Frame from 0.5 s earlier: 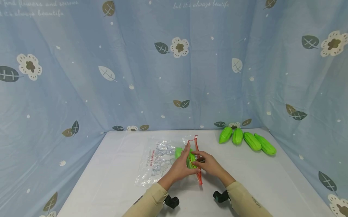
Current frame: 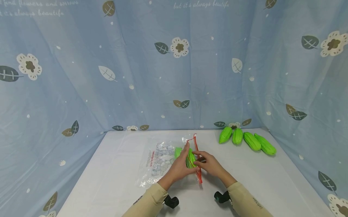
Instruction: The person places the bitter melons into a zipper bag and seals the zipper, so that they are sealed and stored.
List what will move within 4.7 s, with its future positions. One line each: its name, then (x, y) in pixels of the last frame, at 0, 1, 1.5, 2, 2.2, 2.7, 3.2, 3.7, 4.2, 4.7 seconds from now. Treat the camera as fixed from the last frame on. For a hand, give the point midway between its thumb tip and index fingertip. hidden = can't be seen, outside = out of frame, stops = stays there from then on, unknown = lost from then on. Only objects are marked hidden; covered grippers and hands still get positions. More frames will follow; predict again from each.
green bitter melon: (225, 135) (225, 135) (225, 135) (225, 135) (225, 135) (225, 134) (225, 134) (223, 137) (221, 143) (220, 152)
right hand: (191, 158) (199, 156) (208, 151) (218, 143) (221, 141) (224, 136) (223, 135) (221, 137) (219, 144) (217, 153)

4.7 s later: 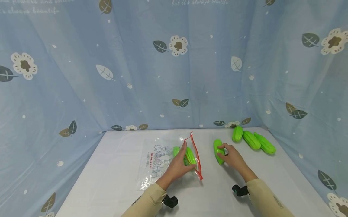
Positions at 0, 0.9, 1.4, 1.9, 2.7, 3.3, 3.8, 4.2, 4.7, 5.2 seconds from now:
green bitter melon: (219, 151) (218, 155) (217, 157) (217, 157) (213, 156) (207, 156) (202, 157) (200, 157) (199, 157) (196, 157)
right hand: (217, 153) (215, 153) (214, 155) (214, 155) (211, 155) (204, 156) (200, 157) (198, 156) (197, 155) (195, 154)

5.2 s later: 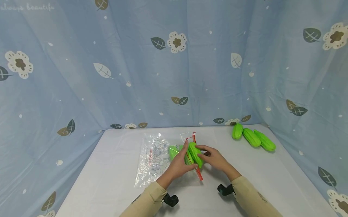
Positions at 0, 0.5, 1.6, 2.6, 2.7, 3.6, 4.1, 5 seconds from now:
green bitter melon: (188, 157) (183, 151) (178, 150) stops
green bitter melon: (173, 153) (171, 155) (165, 158) stops
right hand: (195, 152) (194, 151) (189, 155) (194, 154) (196, 154) (211, 152) (219, 149) (231, 141)

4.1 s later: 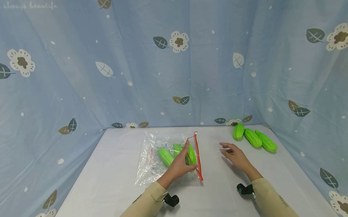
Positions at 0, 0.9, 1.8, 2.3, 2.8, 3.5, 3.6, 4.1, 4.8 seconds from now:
green bitter melon: (238, 131) (238, 131) (238, 132) (237, 131) (236, 135) (232, 144) (232, 145) (228, 150) (224, 155)
right hand: (221, 149) (233, 141) (237, 134) (235, 134) (235, 136) (231, 143) (230, 144) (226, 148) (222, 154)

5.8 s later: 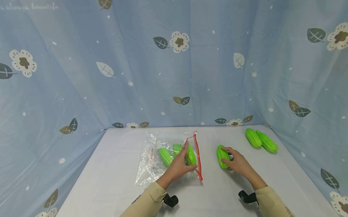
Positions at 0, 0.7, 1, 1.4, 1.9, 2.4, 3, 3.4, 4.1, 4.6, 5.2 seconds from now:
green bitter melon: (223, 157) (223, 156) (222, 156) (220, 156) (217, 156) (213, 157) (208, 157) (205, 157) (202, 156) (200, 155) (199, 154)
right hand: (220, 156) (220, 156) (220, 155) (218, 155) (215, 155) (211, 157) (207, 158) (205, 159) (200, 156) stops

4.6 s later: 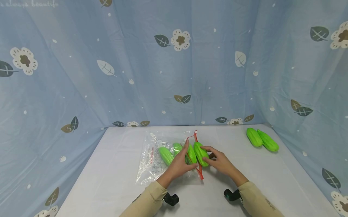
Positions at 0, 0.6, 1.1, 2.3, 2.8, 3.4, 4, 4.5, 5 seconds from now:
green bitter melon: (178, 149) (178, 149) (175, 152) (170, 155) stops
green bitter melon: (191, 154) (191, 154) (188, 155) (179, 150) stops
green bitter melon: (201, 154) (200, 153) (198, 155) (193, 155) stops
green bitter melon: (166, 156) (166, 156) (164, 157) (160, 158) stops
right hand: (200, 154) (199, 153) (198, 154) (192, 154) (190, 155) (190, 155) (191, 156) (193, 155) (200, 155)

